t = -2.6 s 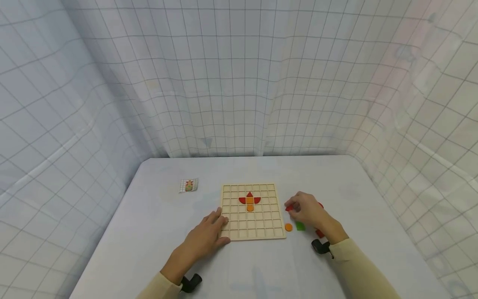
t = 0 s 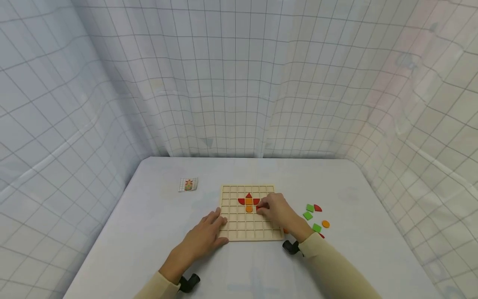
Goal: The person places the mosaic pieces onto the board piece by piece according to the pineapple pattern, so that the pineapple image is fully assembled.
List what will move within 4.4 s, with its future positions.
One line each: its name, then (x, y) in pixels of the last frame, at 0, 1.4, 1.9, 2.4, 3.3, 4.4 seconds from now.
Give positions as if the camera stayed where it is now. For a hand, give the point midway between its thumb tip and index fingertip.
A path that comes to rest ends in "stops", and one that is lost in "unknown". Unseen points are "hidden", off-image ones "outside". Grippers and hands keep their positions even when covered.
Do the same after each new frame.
right hand: (249, 211) (249, 210) (258, 206) (277, 202) (303, 204) (307, 207)

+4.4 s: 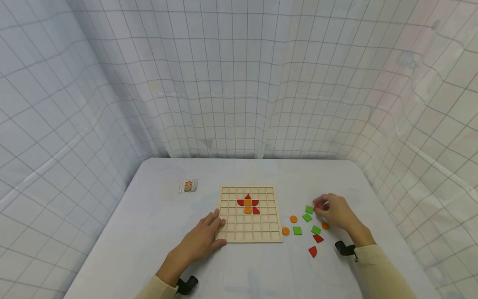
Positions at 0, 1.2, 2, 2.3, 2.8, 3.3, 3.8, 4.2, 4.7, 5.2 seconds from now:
red quarter-circle mosaic piece: (317, 206) (267, 205) (242, 209) stops
right hand: (307, 209) (258, 205) (233, 206) (232, 207) (231, 210) (233, 209) (248, 205) (270, 207) (285, 225) (289, 232)

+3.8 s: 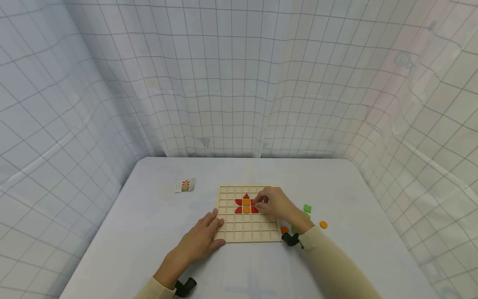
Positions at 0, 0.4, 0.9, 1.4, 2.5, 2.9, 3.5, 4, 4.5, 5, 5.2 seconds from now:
green square mosaic piece: (296, 229) (296, 229) (296, 229) (297, 230) (281, 217) (266, 216) (252, 219) (248, 217) stops
right hand: (247, 205) (269, 207) (284, 224) (288, 231) (273, 220) (259, 215) (245, 219) (241, 219) (239, 220) (241, 218) (249, 215)

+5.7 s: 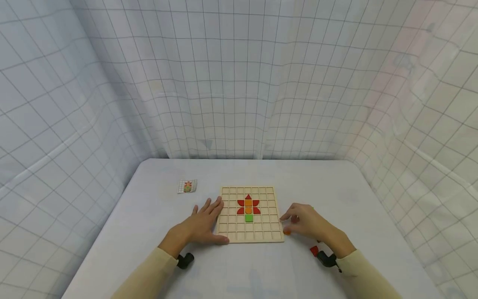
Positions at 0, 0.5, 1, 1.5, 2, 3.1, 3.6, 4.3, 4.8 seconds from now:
orange round mosaic piece: (287, 231) (286, 230) (286, 229) (285, 224) (276, 222) (260, 218) stops
right hand: (274, 225) (277, 231) (278, 229) (277, 225) (267, 223) (251, 221) (249, 221) (250, 220) (265, 216)

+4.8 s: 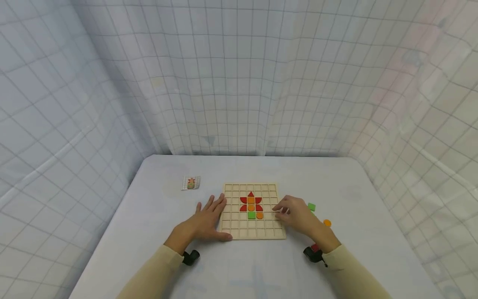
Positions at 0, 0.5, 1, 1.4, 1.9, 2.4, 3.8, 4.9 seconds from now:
orange round mosaic piece: (327, 223) (327, 223) (327, 223) (327, 222) (326, 220) (316, 213) (263, 211) (250, 212)
right hand: (267, 213) (298, 213) (317, 220) (317, 224) (315, 222) (306, 214) (254, 212) (241, 214)

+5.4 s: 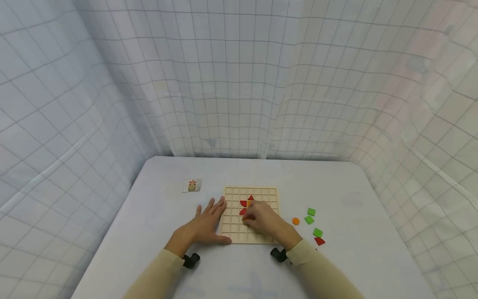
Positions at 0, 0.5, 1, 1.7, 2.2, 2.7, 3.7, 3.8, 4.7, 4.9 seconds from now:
orange round mosaic piece: (296, 221) (296, 221) (296, 221) (296, 221) (296, 221) (296, 219) (287, 221) (283, 223) (256, 226) (255, 226)
right hand: (236, 222) (233, 221) (239, 217) (271, 217) (280, 219) (284, 221) (277, 222) (273, 222) (247, 229) (245, 229)

